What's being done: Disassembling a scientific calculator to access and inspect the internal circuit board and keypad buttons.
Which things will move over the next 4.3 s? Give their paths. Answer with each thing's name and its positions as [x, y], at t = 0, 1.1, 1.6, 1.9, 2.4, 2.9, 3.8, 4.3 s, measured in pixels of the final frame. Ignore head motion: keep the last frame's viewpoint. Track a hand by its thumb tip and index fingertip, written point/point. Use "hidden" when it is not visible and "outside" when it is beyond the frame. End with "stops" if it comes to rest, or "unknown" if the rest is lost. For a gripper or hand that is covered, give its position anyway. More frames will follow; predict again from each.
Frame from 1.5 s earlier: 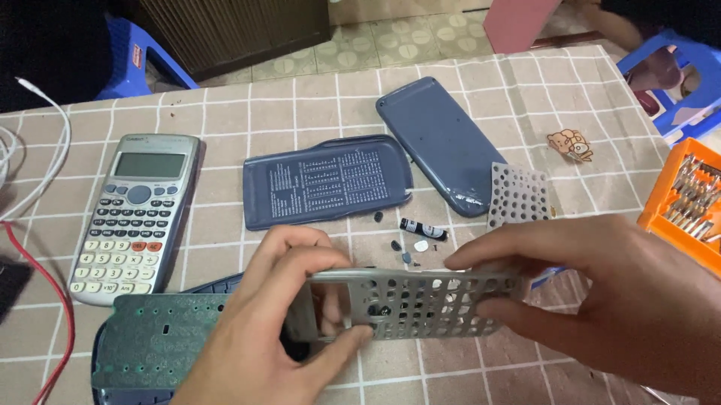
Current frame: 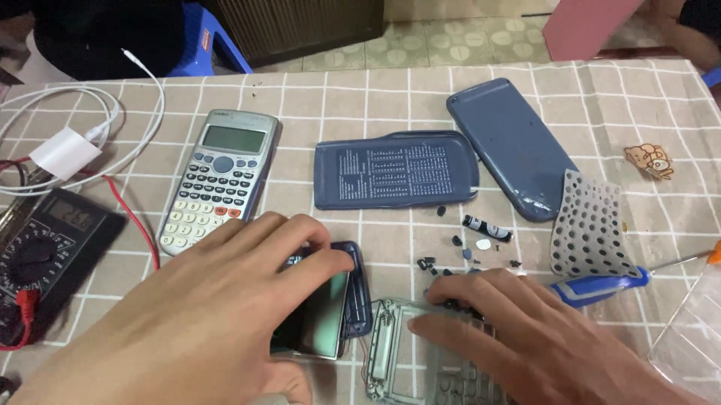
gray calculator front housing: [442, 358] [449, 356] [450, 350] [444, 342] [462, 347] [472, 387] [490, 369] hidden
green circuit board with LCD: [295, 309] [298, 310] [312, 310] [319, 315] [346, 324] [333, 294] [363, 325] [370, 322]
left hand: [294, 380]/[343, 270] [305, 373]/[346, 283] [316, 367]/[359, 277] [330, 378]/[364, 278] [394, 400]/[409, 288] [466, 396]/[481, 320] [376, 392]/[408, 249] [420, 342]/[427, 308]
right hand: outside/[409, 328] outside/[412, 306] [442, 398]/[418, 311] [436, 393]/[414, 306] [433, 384]/[419, 280] [462, 322]/[423, 287] [467, 315]/[435, 281] [423, 267]/[404, 283]

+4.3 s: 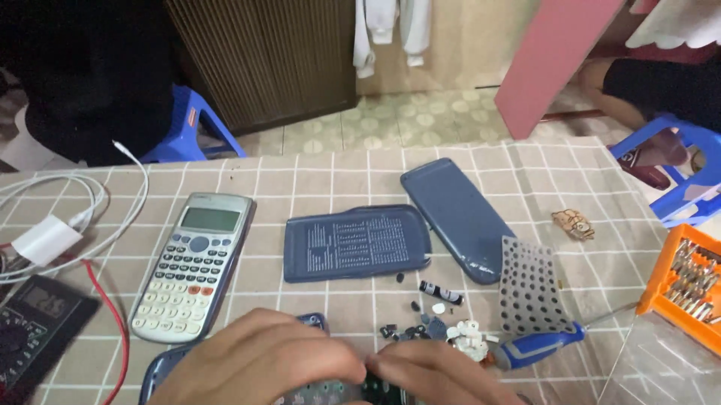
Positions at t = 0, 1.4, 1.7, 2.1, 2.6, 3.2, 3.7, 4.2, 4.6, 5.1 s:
gray calculator front housing: hidden outside outside outside outside [441, 398] [412, 394] outside outside outside
green circuit board with LCD: [332, 392] [460, 391] [462, 397] [462, 399] [451, 383] [343, 372] [268, 392] outside outside [463, 388]
left hand: outside/[371, 377] outside/[417, 311] outside/[419, 311] outside/[424, 312] outside/[413, 300] outside/[351, 263] outside/[241, 303] [269, 375]/[270, 322] outside/[401, 331] outside/[413, 315]

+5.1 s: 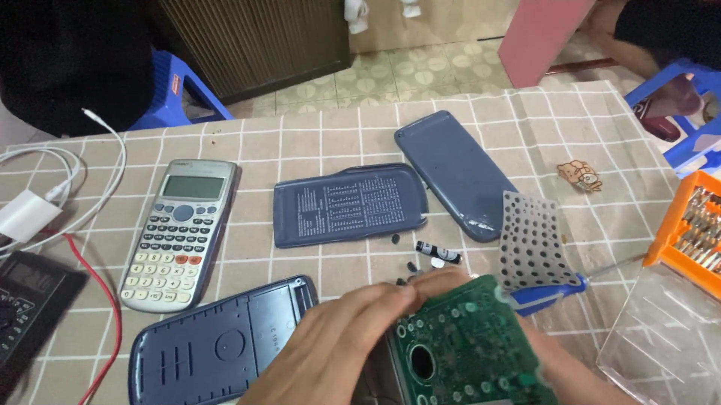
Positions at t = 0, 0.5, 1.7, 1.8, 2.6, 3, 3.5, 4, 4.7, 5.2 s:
green circuit board with LCD: [464, 351] [465, 356] [454, 380] [456, 380] [457, 379] [460, 382] [442, 362] stops
blue-handled screwdriver: [563, 289] hidden [609, 257] [665, 243] [619, 271] [617, 285] [577, 340] [570, 368] [552, 353] [544, 375]
left hand: outside/[411, 279] outside/[425, 292] outside/[433, 322] outside/[433, 321] outside/[442, 329] outside/[449, 332] outside/[427, 312] outside/[426, 298] outside/[429, 308] outside/[429, 309]
right hand: [441, 318]/[397, 288] [541, 385]/[480, 266] [593, 290]/[597, 242] [636, 259]/[639, 214] [593, 294]/[610, 224] [605, 298]/[620, 237] [593, 334]/[569, 315] [594, 382]/[544, 331] [553, 377]/[517, 319] [540, 394]/[514, 331]

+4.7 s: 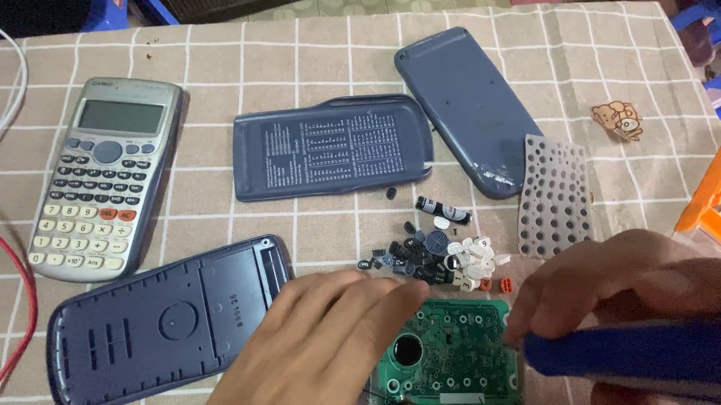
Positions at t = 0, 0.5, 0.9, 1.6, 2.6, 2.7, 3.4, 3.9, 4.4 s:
blue-handled screwdriver: [597, 352] [575, 374] [614, 343] [620, 324] [646, 308] [650, 306] [680, 285] [630, 307] [578, 329]
left hand: outside/[429, 284] outside/[429, 284] outside/[431, 287] outside/[433, 290] outside/[430, 290] outside/[429, 288] [444, 390]/[412, 287] [468, 389]/[429, 295] [447, 397]/[428, 282]
right hand: [594, 382]/[547, 304] [566, 394]/[537, 315] [621, 301]/[540, 315] [598, 363]/[611, 247] [608, 331]/[637, 239] [605, 326]/[625, 241] [573, 320]/[596, 251] [586, 331]/[614, 241] [549, 262]/[524, 226]

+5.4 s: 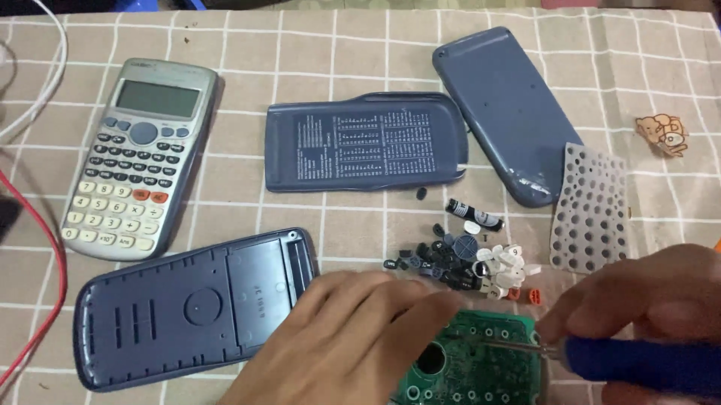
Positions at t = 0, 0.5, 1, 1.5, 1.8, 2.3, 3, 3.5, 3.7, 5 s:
green circuit board with LCD: [467, 360] [461, 366] [468, 365] [466, 365] [476, 359] [479, 389] [481, 388] [482, 383] [481, 379] [481, 353]
blue-handled screwdriver: [614, 360] [601, 398] [616, 380] [654, 366] [675, 355] outside outside outside outside outside
left hand: outside/[465, 296] outside/[466, 305] outside/[470, 302] [429, 378]/[455, 348] [442, 370]/[434, 359] outside/[463, 335] outside/[459, 319] outside/[453, 314] outside/[452, 313] outside/[434, 281]
right hand: [635, 354]/[574, 303] [665, 380]/[594, 342] [663, 353]/[589, 328] [667, 386]/[685, 294] [663, 363]/[677, 291] [635, 376]/[658, 296] [614, 376]/[642, 292] [629, 354]/[658, 274] [654, 364]/[681, 284] outside

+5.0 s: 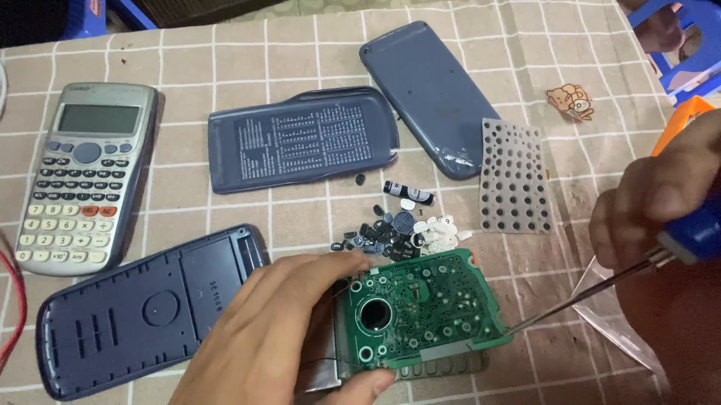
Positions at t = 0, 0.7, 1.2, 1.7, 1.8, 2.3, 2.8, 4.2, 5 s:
green circuit board with LCD: [417, 312] [411, 315] [412, 316] [412, 317] [411, 317] [416, 318] [421, 326] [416, 316] [412, 318]
blue-handled screwdriver: [674, 245] [627, 233] [607, 210] [619, 269] [608, 259] [591, 246] [628, 237] [608, 286] [618, 224]
left hand: [390, 372]/[372, 254] [405, 379]/[383, 268] [405, 380]/[383, 268] [408, 378]/[385, 269] [408, 381]/[383, 269] [413, 376]/[388, 274] [415, 390]/[394, 272] [418, 357]/[392, 276] [415, 366]/[395, 278]
right hand: outside/[679, 202] [621, 232]/[615, 169] [539, 249]/[552, 188] [572, 287]/[598, 223] [558, 282]/[585, 216] [511, 280]/[531, 215] [567, 269]/[590, 201] [566, 321]/[580, 244] [627, 224]/[638, 166]

